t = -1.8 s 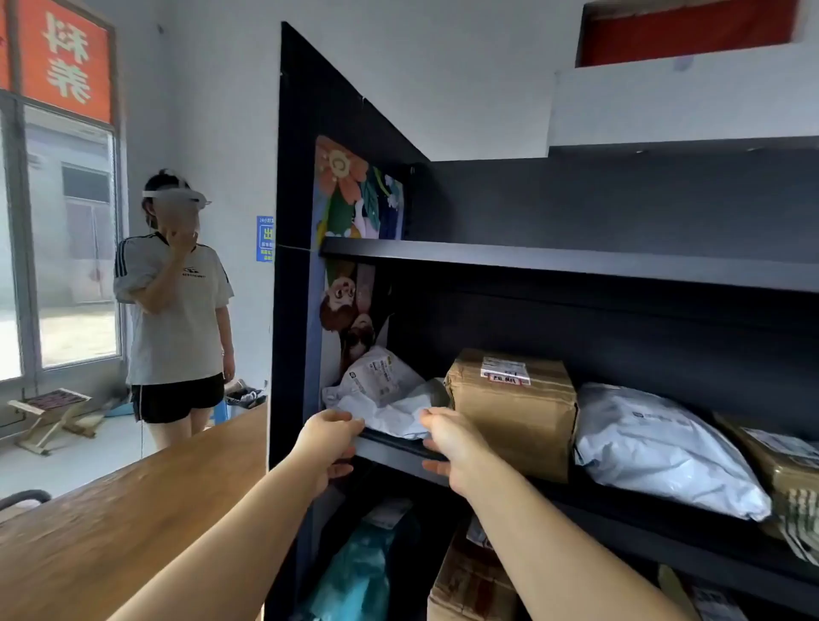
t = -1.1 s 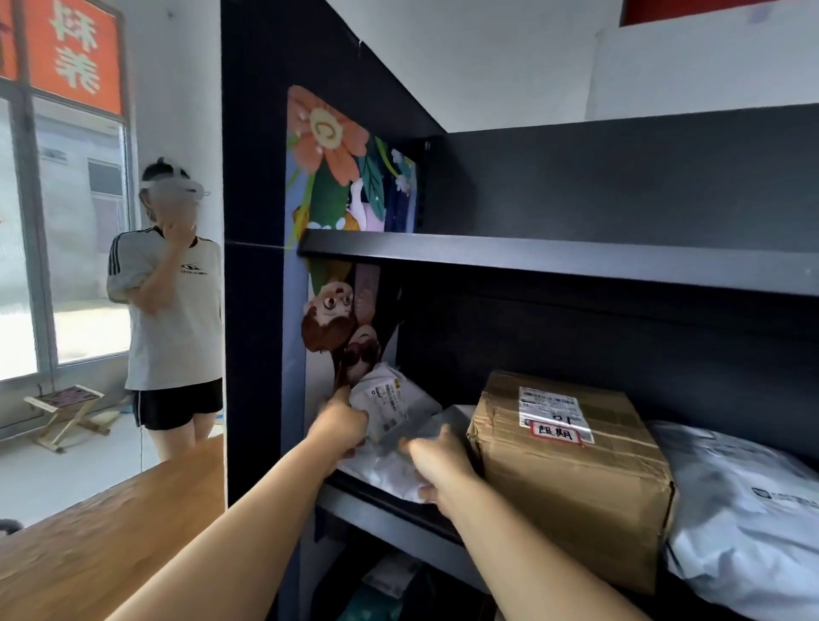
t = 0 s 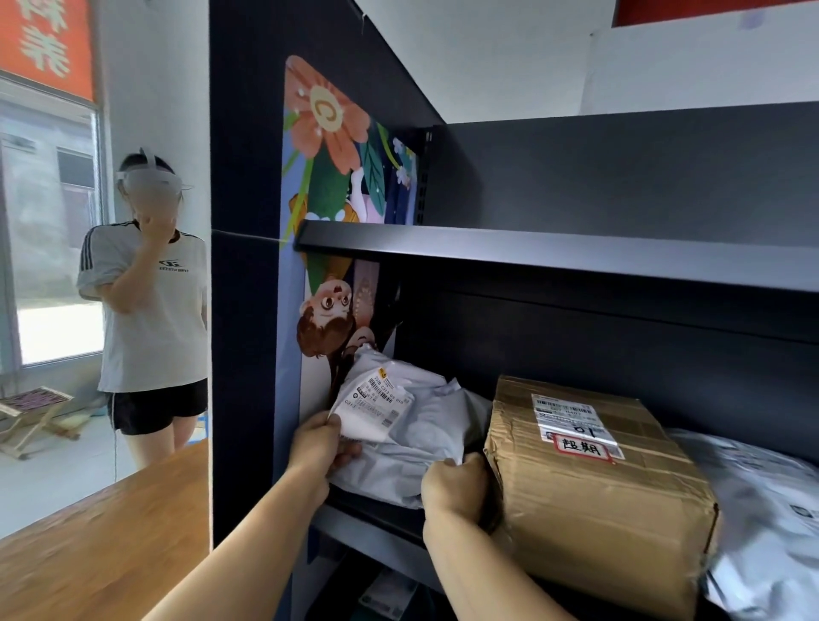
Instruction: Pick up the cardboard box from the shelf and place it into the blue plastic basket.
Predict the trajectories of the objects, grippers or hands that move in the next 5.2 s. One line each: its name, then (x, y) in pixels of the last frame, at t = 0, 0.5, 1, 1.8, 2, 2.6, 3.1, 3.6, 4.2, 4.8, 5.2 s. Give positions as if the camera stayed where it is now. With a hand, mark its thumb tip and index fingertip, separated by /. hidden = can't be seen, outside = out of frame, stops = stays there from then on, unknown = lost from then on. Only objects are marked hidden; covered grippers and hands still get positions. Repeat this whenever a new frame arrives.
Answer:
crumpled white mailer bag: (399, 429) (393, 438) (370, 439) (370, 439) (370, 439) (370, 439) (370, 439) (370, 439) (370, 439) hidden hidden
large brown cardboard box: (595, 489) (595, 489) (595, 489) (579, 460) (578, 452) (597, 512) outside hidden hidden hidden hidden
left hand: (332, 421)/(350, 420) (337, 424)/(348, 404) (502, 370)/(497, 399) (529, 438)/(519, 409) (521, 441)/(507, 401) (509, 521)/(475, 442) unknown
right hand: (452, 466)/(460, 463) (434, 453)/(464, 430) (567, 358)/(587, 333) (648, 448)/(682, 405) (664, 453)/(694, 402) (738, 526)/(763, 436) outside unknown

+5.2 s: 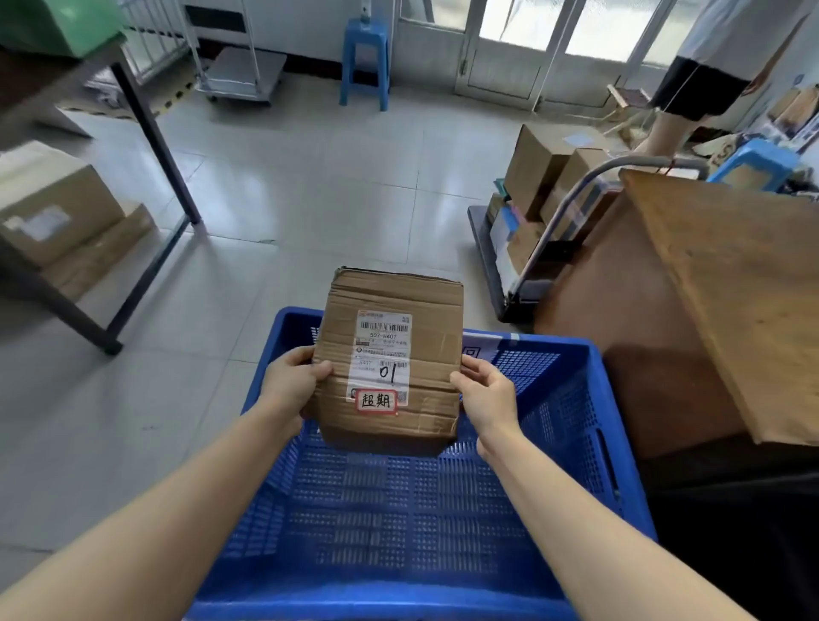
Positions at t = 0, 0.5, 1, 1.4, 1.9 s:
large brown cardboard box: (388, 361) (351, 418) (330, 471) (323, 492) (318, 506)
left hand: (329, 362)/(332, 347) (300, 427)/(303, 414) (283, 486)/(292, 479) (293, 505)/(296, 509) (304, 520)/(306, 522)
right hand: (455, 374)/(454, 358) (399, 441)/(400, 425) (367, 491)/(368, 476) (353, 509)/(357, 499) (346, 524)/(344, 518)

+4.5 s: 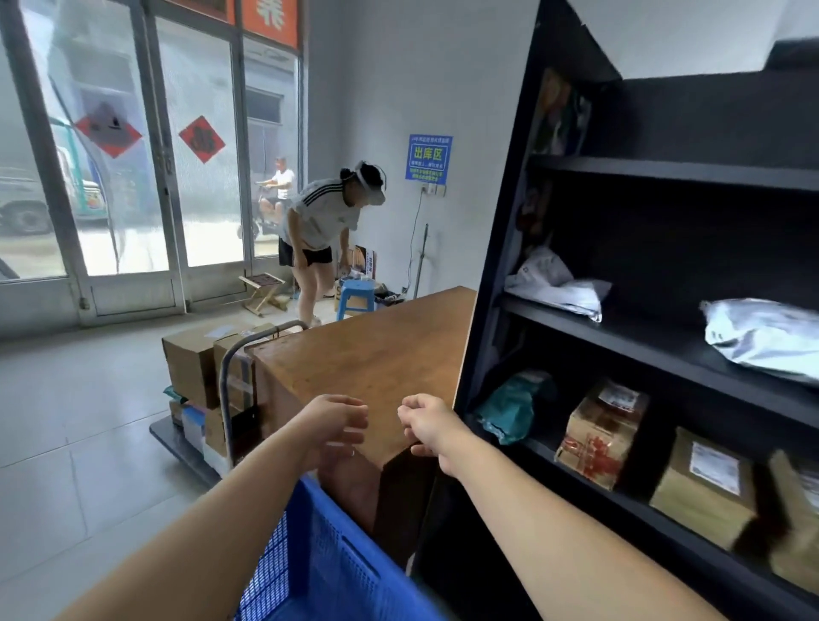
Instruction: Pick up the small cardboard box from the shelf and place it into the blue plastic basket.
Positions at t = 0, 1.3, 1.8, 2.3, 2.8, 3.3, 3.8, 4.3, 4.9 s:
plump white mailer bag: (765, 338) (765, 338) (774, 345) (772, 355) (768, 352) (777, 348) (795, 344) (786, 338) (786, 338)
left hand: (368, 415)/(370, 412) (725, 347)/(732, 346) (752, 299)/(739, 295) (758, 300)/(734, 315) (747, 324)/(732, 319) (750, 322)/(741, 316) (800, 306)/(776, 280) outside outside
right hand: (399, 405)/(398, 400) (776, 349)/(765, 349) outside outside outside outside outside outside outside

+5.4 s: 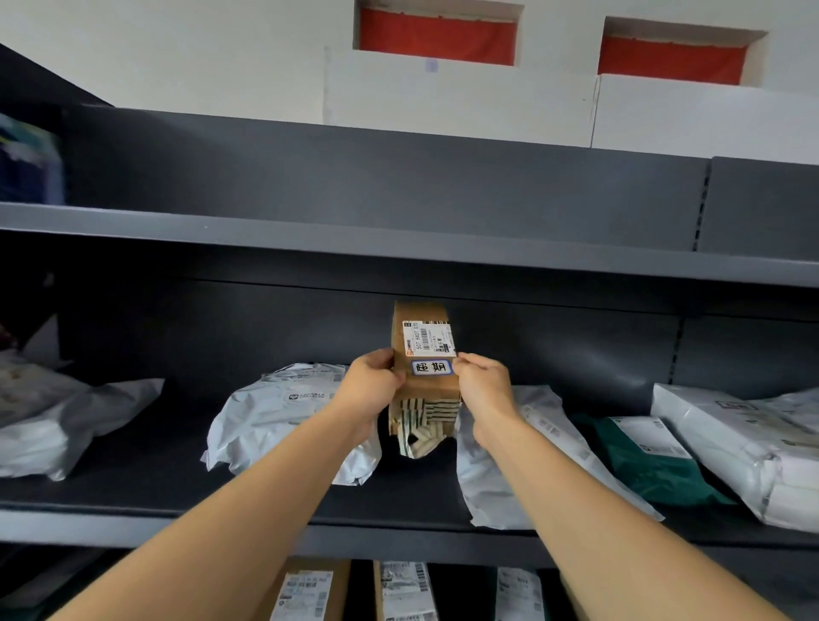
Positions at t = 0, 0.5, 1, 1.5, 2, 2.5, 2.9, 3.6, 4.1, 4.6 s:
small cardboard box with striped tape: (425, 371) (391, 380) (114, 448) hidden hidden hidden hidden hidden hidden hidden
left hand: (399, 377)/(411, 355) (344, 374)/(366, 349) (138, 418)/(178, 371) unknown
right hand: (456, 361)/(453, 353) (409, 352)/(404, 351) (249, 362)/(225, 364) outside unknown

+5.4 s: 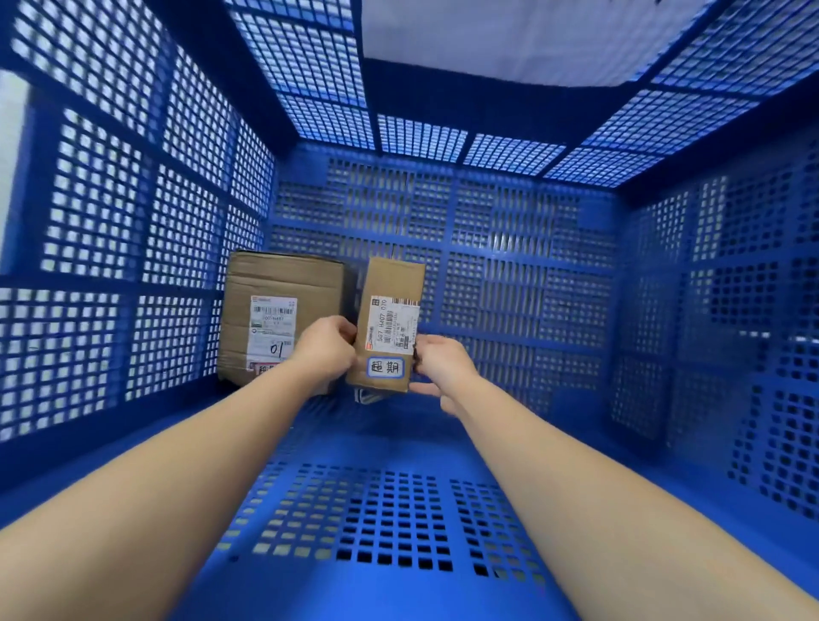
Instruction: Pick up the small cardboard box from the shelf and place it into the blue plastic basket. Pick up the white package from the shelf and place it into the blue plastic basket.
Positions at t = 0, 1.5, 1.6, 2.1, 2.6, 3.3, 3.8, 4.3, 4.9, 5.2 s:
small cardboard box with striped tape: (386, 327) (378, 369) (378, 369) (378, 369) (378, 369) hidden hidden hidden hidden hidden
left hand: (359, 364)/(359, 340) (401, 342)/(390, 332) (412, 339)/(405, 329) (751, 300)/(724, 278) unknown
right hand: (416, 342)/(396, 341) (447, 348)/(433, 353) (463, 344)/(447, 348) (812, 335)/(736, 319) unknown

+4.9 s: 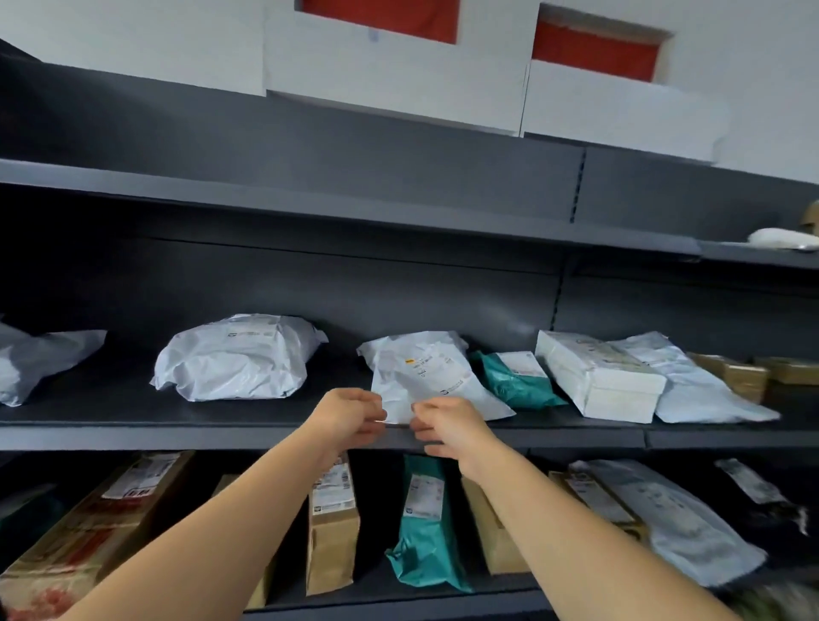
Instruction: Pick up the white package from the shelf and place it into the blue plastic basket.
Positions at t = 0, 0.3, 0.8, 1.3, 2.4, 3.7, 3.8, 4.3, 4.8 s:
flat white mailer bag: (429, 374) (429, 374) (421, 381) (420, 377) (405, 383) stops
green mailer bag: (517, 379) (517, 379) (517, 379) (517, 379) (517, 379) (505, 364) (504, 370) (512, 384) (503, 376)
left hand: (382, 410)/(384, 403) (385, 380)/(393, 376) (397, 366)/(395, 365) (378, 373)/(387, 365) (482, 346)/(478, 338) (473, 366)/(484, 352) (473, 366)/(481, 353) (540, 342)/(525, 325) (600, 349)/(575, 359)
right hand: (415, 407)/(409, 407) (431, 377)/(424, 375) (453, 357)/(455, 348) (463, 367)/(450, 363) (526, 348)/(521, 335) (529, 361)/(526, 352) (529, 365)/(523, 354) (546, 320)/(546, 309) (616, 352)/(617, 353)

